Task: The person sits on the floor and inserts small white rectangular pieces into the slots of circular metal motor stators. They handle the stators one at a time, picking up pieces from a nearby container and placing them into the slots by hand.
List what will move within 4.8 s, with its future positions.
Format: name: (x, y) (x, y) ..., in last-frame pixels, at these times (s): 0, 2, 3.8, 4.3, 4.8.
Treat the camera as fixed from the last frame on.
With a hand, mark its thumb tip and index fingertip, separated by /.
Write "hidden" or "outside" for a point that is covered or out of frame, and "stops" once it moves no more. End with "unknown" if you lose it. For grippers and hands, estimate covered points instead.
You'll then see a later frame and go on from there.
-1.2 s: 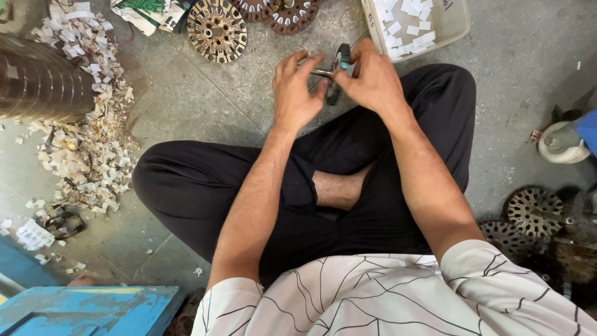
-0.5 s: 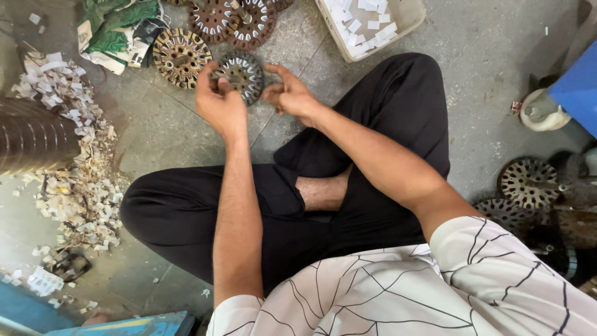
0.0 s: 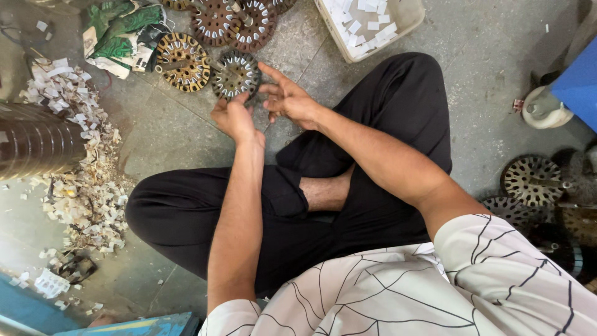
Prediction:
green-edged stator with white inserts: (234, 76) hidden (225, 66) stops
dark green-edged stator: hidden (561, 261) (299, 83) (237, 76) (263, 76)
left hand: (243, 94)/(227, 96) (254, 69)/(245, 56) (272, 90)/(302, 59) (214, 88)/(244, 53) (241, 77)/(274, 47)
right hand: (265, 108)/(260, 65) (567, 277)/(578, 281) (369, 8)/(376, 10) (256, 96)/(255, 54) (190, 135)/(157, 77)

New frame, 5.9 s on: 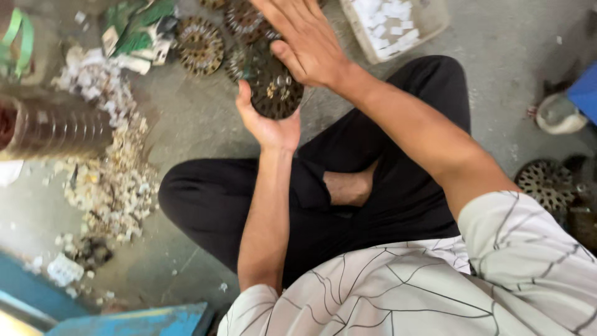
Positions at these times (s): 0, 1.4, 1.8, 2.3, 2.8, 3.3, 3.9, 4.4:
dark green-edged stator: (273, 82) (283, 82) (278, 87) (276, 76) (276, 79) (252, 71) (297, 72) (300, 84)
left hand: (237, 85)/(258, 61) (231, 82)/(269, 48) (241, 84)/(273, 54) (244, 85)/(250, 61) (244, 73)/(267, 50) (215, 72)/(219, 48) (271, 73)/(276, 76) (298, 94)/(288, 88)
right hand: (265, 49)/outside (359, 51)/(323, 23) (311, 60)/(315, 25) (257, 115)/(241, 73) outside (297, 95)/(296, 57) (316, 74)/(318, 75) (320, 77)/(320, 87)

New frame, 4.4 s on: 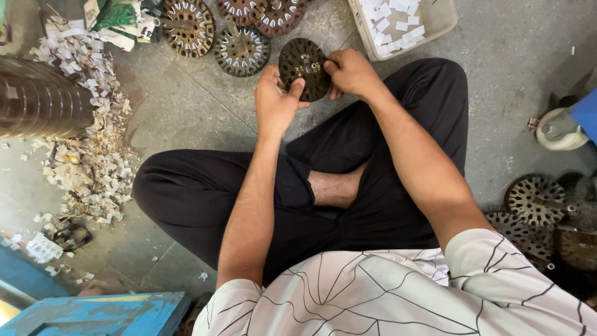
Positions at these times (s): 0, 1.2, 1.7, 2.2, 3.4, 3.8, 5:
dark green-edged stator: (304, 69) (313, 76) stops
left hand: (302, 79)/(292, 72) (309, 81)/(303, 80) (310, 83)/(296, 79) (307, 79)/(292, 67) (324, 73)/(320, 60) (327, 74)/(324, 63) (351, 82)/(350, 64)

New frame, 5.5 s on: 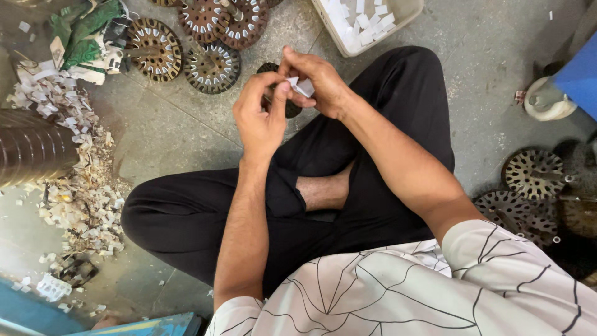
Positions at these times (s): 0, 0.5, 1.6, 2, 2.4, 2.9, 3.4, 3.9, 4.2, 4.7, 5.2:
small white rectangular pieces: (300, 87) (262, 84) (266, 80) (273, 78) (274, 79) (277, 90) (276, 74) (270, 89) (270, 88) (270, 90) hidden
left hand: (288, 81)/(282, 78) (253, 74)/(256, 72) (264, 80)/(264, 72) (269, 78)/(266, 74) (269, 80)/(266, 76) (275, 91)/(270, 91) (252, 86)/(244, 72) (257, 88)/(256, 79) (258, 89)/(258, 78) (265, 96)/(261, 79) (265, 97)/(262, 81)
right hand: (290, 47)/(284, 76) (277, 65)/(303, 85) (273, 83)/(272, 77) (279, 77)/(280, 73) (278, 80)/(279, 74) (281, 87)/(285, 84) (283, 76)/(278, 64) (276, 89)/(272, 83) (273, 90)/(267, 77) (275, 91)/(273, 84) (278, 92)/(275, 87)

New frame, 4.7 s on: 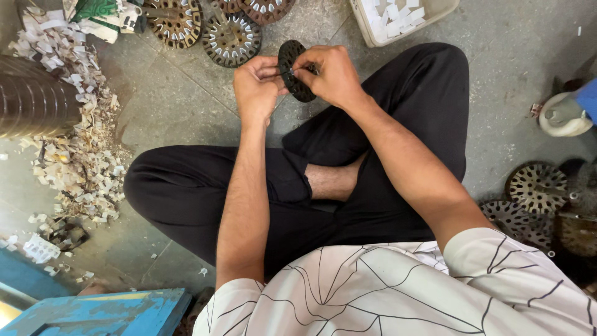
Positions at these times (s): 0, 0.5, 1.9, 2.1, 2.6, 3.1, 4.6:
dark green-edged stator: (298, 71) (300, 72) (314, 67) (313, 67) (308, 67) (307, 70) (364, 57)
left hand: (284, 78)/(283, 60) (284, 79)/(283, 61) (313, 78)/(309, 51) (312, 71)/(308, 50) (302, 69)/(292, 35) (291, 63)/(279, 37) (329, 71)/(329, 71)
right hand: (297, 73)/(297, 65) (300, 75)/(298, 69) (331, 66)/(330, 57) (330, 66)/(329, 58) (316, 68)/(317, 60) (312, 71)/(307, 64) (350, 70)/(365, 60)

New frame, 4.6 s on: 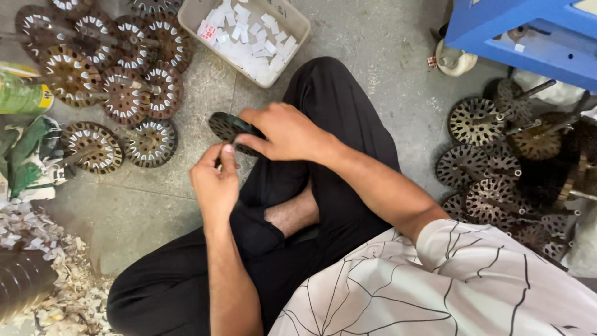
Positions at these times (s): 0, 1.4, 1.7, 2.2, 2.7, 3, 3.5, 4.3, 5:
dark green-edged stator: (236, 133) outside (587, 276) (569, 286) (569, 286) hidden hidden hidden hidden
brown brass-edged stator: hidden (524, 233) (524, 233) (526, 232) (559, 202) (340, 155) (179, 193) (189, 198) (190, 195)
left hand: (228, 148)/(231, 146) (182, 168)/(181, 138) (180, 170)/(175, 144) (197, 163)/(204, 155) (266, 173)/(257, 145) (285, 201)/(277, 128) (135, 197)/(144, 145) (161, 185)/(152, 154) (114, 207)/(120, 190)
right hand: (238, 143)/(247, 128) outside (588, 277)/(583, 287) (531, 238)/(540, 243) (576, 218)/(552, 203) (372, 168)/(356, 156) (195, 185)/(182, 146) (117, 104)/(132, 106) (43, 181)/(69, 181)

